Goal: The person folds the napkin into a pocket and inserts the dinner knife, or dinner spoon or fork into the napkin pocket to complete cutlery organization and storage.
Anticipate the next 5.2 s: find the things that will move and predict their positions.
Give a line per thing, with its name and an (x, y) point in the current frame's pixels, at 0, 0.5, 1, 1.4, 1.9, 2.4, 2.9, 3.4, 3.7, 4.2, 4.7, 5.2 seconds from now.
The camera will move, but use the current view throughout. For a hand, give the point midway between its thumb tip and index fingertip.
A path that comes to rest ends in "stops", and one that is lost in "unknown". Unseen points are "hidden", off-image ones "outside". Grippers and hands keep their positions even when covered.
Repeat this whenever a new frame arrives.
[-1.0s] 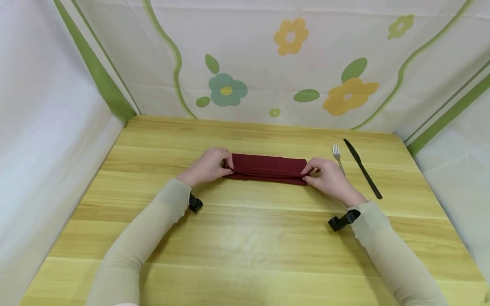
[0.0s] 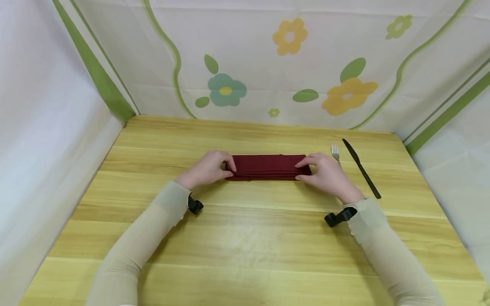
left hand: (234, 174) (234, 171) (235, 164) (233, 169) (236, 170) (234, 172) (234, 170) (233, 170) (232, 171) (233, 173) (234, 168) (241, 167)
right hand: (296, 173) (251, 168) (243, 167) (249, 159) (251, 157) (250, 158) (246, 166) (243, 165) (241, 168) (240, 170) (242, 173) (264, 174)

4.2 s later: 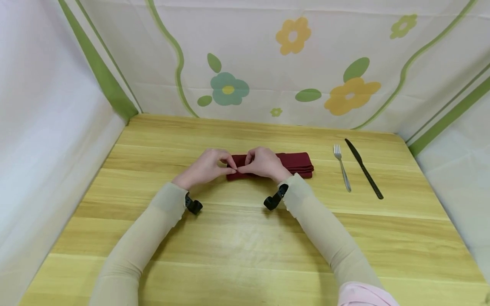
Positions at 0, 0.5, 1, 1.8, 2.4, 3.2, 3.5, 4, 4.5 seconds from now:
left hand: (235, 172) (236, 167) (243, 166) (247, 179) (241, 176) (235, 177) (236, 174) (236, 171) (235, 168)
right hand: (242, 169) (244, 172) (265, 173) (304, 176) (305, 178) (307, 178) (308, 177) (308, 175) (310, 171)

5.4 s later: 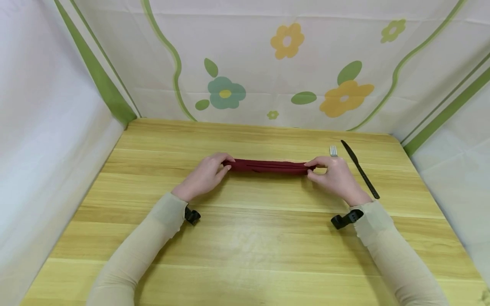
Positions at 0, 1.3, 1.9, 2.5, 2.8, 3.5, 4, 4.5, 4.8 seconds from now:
dark red cloth napkin: (268, 167) (266, 173) (266, 172) (266, 172) (265, 172) (270, 178) (270, 178) (261, 171) (261, 170)
left hand: (232, 164) (235, 164) (231, 162) (237, 176) (233, 179) (252, 213) (245, 205) (251, 206) (254, 205)
right hand: (309, 169) (304, 161) (301, 159) (298, 172) (299, 174) (294, 150) (286, 177) (272, 176) (271, 183)

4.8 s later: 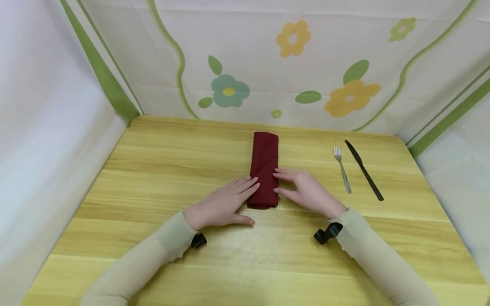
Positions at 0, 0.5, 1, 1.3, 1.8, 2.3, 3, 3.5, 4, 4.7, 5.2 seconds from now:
silver fork: (342, 169) (342, 169) (342, 169) (342, 169) (342, 169) (342, 169) (343, 171) (343, 171) (342, 171) (342, 172) (335, 162)
left hand: (257, 205) (260, 201) (259, 199) (257, 202) (274, 205) unknown
right hand: (274, 184) (275, 199) (276, 199) (277, 201) (286, 193) (333, 160) (345, 162) (343, 164) (341, 165) (339, 164) (332, 154)

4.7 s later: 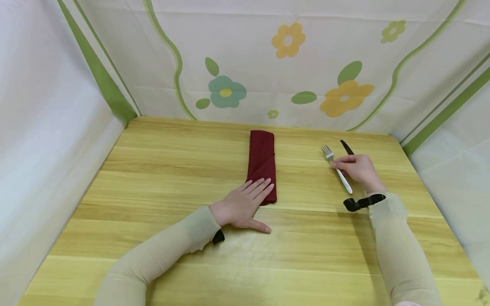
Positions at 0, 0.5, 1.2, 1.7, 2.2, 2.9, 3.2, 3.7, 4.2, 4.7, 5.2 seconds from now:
dark red cloth napkin: (262, 167) hidden hidden (266, 176) stops
silver fork: (337, 169) (329, 159) (308, 158) (295, 160) (281, 166) (279, 171) (291, 165) (275, 154) (261, 158) (260, 172) (260, 173)
right hand: (335, 163) (327, 153) (308, 153) (296, 156) (283, 162) (285, 154) (297, 147) (282, 135) (264, 143) (261, 157) (261, 150)

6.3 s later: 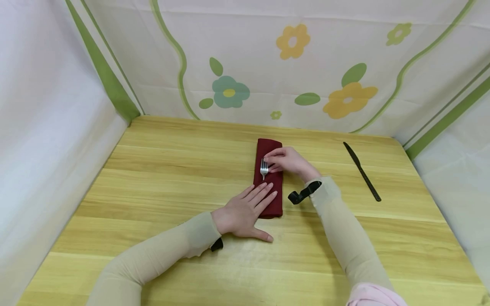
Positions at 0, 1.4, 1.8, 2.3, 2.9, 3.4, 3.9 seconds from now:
right hand: (266, 159) (312, 159) (322, 162) (336, 163) (360, 168) (372, 170) (367, 173)

